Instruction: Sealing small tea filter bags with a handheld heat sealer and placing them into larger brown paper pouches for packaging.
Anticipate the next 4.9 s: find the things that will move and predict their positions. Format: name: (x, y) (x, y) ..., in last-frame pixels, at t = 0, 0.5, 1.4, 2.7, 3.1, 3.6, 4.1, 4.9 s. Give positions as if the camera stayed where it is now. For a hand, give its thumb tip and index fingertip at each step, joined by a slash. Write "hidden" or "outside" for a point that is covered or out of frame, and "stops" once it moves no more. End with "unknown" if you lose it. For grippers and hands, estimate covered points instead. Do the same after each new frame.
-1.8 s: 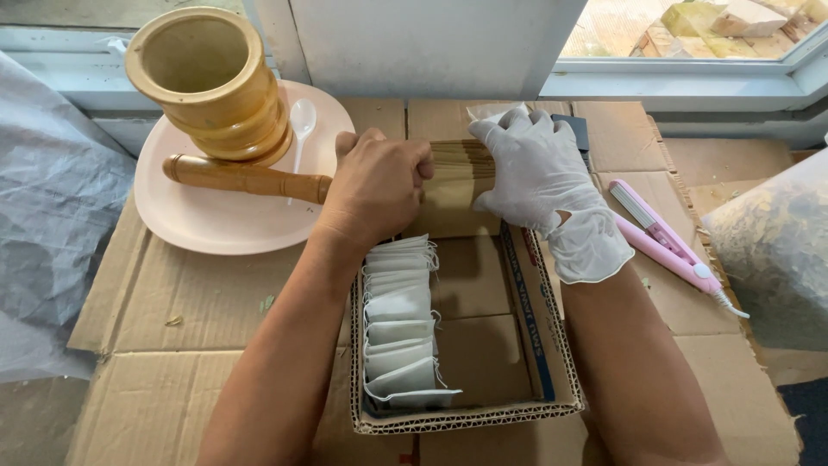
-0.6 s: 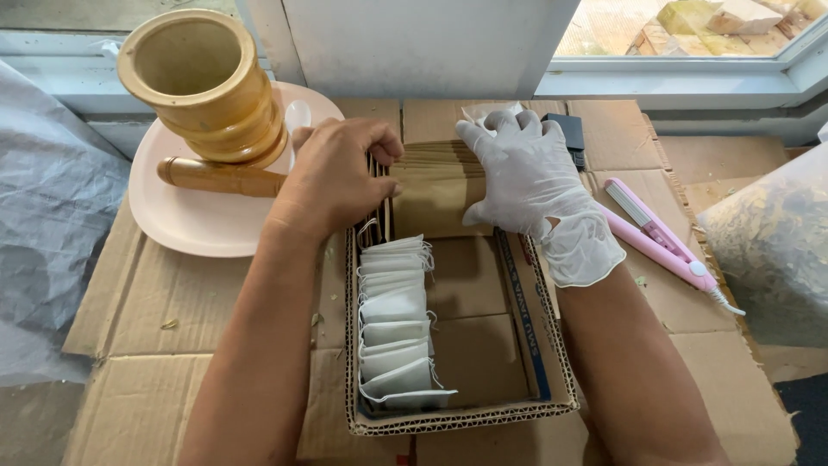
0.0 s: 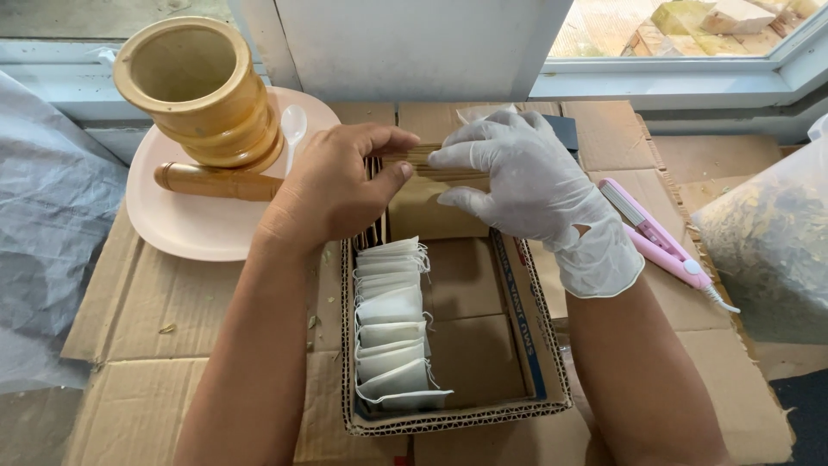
white tea filter bag: (389, 245) (389, 245) (389, 245) (391, 242) (401, 228) (449, 211) (449, 220) (439, 219)
left hand: (398, 168)/(417, 153) (395, 166)/(417, 140) (377, 156)/(397, 120) (380, 177)/(396, 162) (404, 178)/(401, 161) (423, 187)/(420, 189) (424, 205)/(422, 203) (413, 191)/(409, 193)
right hand: (442, 199)/(430, 169) (443, 190)/(438, 165) (419, 248)/(403, 229) (415, 232)/(389, 215) (422, 208)/(394, 173) (477, 192)/(455, 151) (472, 202)/(448, 174) (469, 193)/(453, 162)

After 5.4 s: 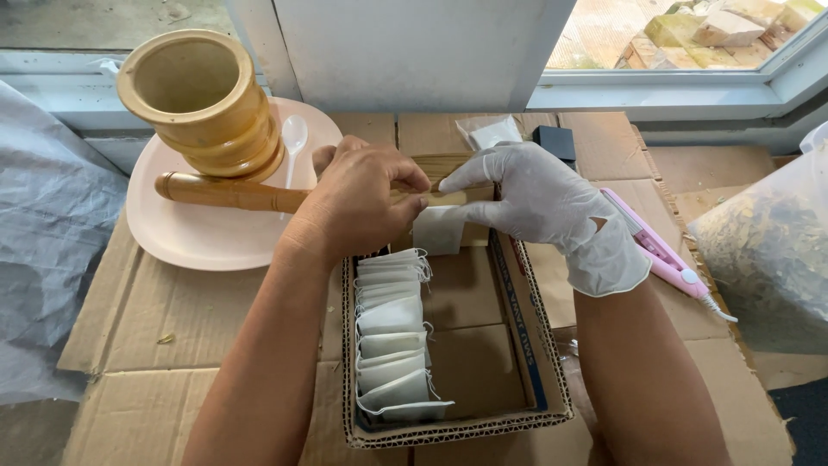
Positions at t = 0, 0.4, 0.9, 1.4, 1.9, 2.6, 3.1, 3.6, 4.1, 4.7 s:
white tea filter bag: (439, 230) (442, 231) (458, 219) (458, 219) (458, 219) (447, 232) (438, 238) (440, 224) stops
pink handheld heat sealer: (656, 249) (656, 249) (668, 234) (674, 227) (679, 227) (598, 183) (487, 196) (486, 195) (480, 191) (474, 192)
left hand: (424, 199)/(426, 197) (430, 204)/(435, 190) (516, 218)/(527, 174) (600, 234)/(590, 226) (596, 234)/(590, 233) (432, 214)/(429, 194) (408, 211)/(421, 223) (424, 201)/(418, 216) (432, 210)/(423, 211) (429, 214)/(420, 218)
right hand: (452, 212)/(441, 189) (458, 208)/(446, 186) (579, 203)/(586, 172) (620, 250)/(645, 203) (613, 254)/(636, 236) (549, 213)/(542, 154) (481, 224)/(468, 176) (472, 228)/(470, 177) (468, 224)/(463, 171) (465, 228)/(461, 174)

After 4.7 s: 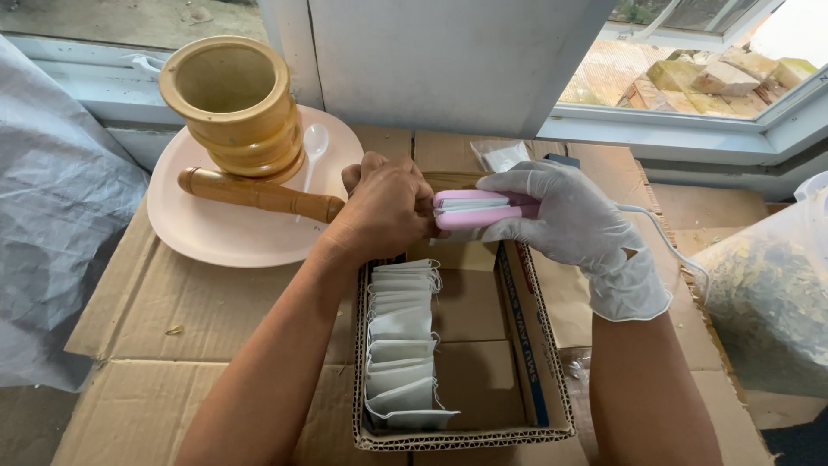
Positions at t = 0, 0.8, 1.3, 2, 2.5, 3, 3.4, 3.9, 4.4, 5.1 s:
pink handheld heat sealer: (502, 208) (499, 203) (502, 205) (494, 202) (485, 201) stops
left hand: (444, 228)/(436, 231) (455, 235)/(445, 217) (476, 229)/(462, 198) (462, 212)/(452, 191) (460, 214)/(447, 194) stops
right hand: (478, 244)/(478, 193) (476, 226)/(477, 189) (477, 230)/(479, 191) (475, 216)/(487, 189) (466, 208)/(490, 195) stops

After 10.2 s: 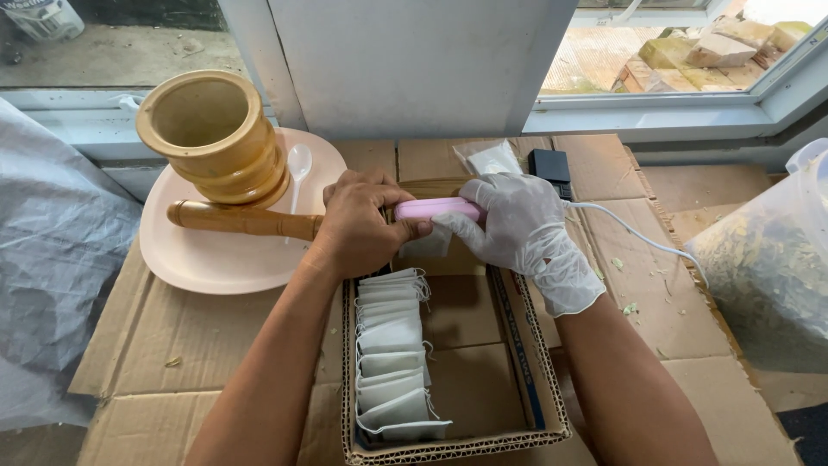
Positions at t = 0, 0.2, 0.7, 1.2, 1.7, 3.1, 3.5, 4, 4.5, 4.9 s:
white tea filter bag: (427, 242) (426, 242) (435, 242) (435, 254) (440, 258) stops
pink handheld heat sealer: (462, 210) (460, 210) (465, 210) (473, 204) (522, 207) (741, 226) (620, 268) stops
brown paper pouch: hidden hidden hidden (551, 300) (551, 300) (551, 300) (552, 291) (567, 263) (521, 211) (430, 221)
left hand: (435, 224)/(421, 208) (433, 224)/(421, 209) (440, 233)/(422, 193) (440, 224)/(421, 182) (453, 244)/(424, 150) (547, 252)/(557, 233) (562, 237)/(568, 235) (568, 217)/(564, 219) (466, 228)/(474, 170) (424, 254)/(445, 169)
right hand: (447, 219)/(466, 206) (449, 221)/(467, 206) (450, 220)/(474, 198) (456, 216)/(476, 190) (485, 243)/(487, 173) (595, 237)/(619, 214) (571, 263)/(574, 245) (574, 261)/(589, 253) (557, 212)/(563, 207) (446, 203)/(463, 211)

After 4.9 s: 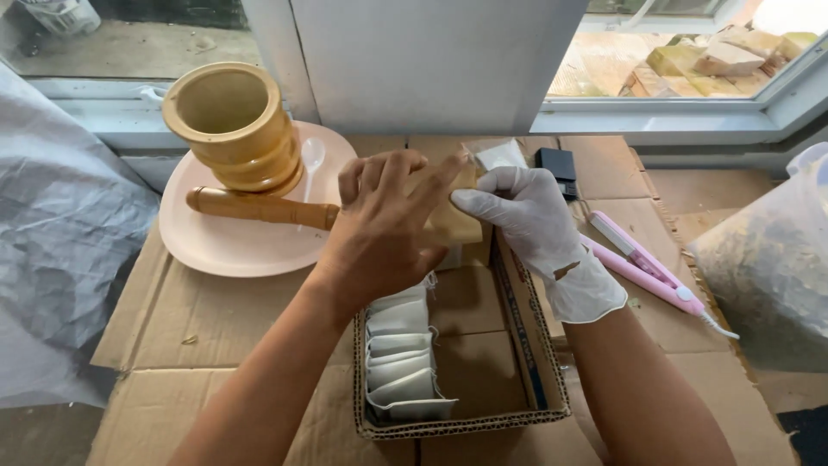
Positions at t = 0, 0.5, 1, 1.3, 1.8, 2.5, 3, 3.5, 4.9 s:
left hand: (436, 244)/(459, 162) (413, 233)/(467, 180) (424, 240)/(465, 198) (423, 241)/(455, 193) (426, 244)/(455, 190) (436, 235)/(435, 161) (428, 236)/(428, 159) (432, 237)/(439, 162) (428, 230)/(431, 154)
right hand: (458, 195)/(474, 204) (461, 204)/(466, 211) (460, 209)/(463, 209) (462, 202)/(453, 206) (463, 200)/(454, 197) (467, 205)/(464, 195) (467, 197)/(473, 190) (474, 209)/(477, 210) (465, 207)/(467, 208)

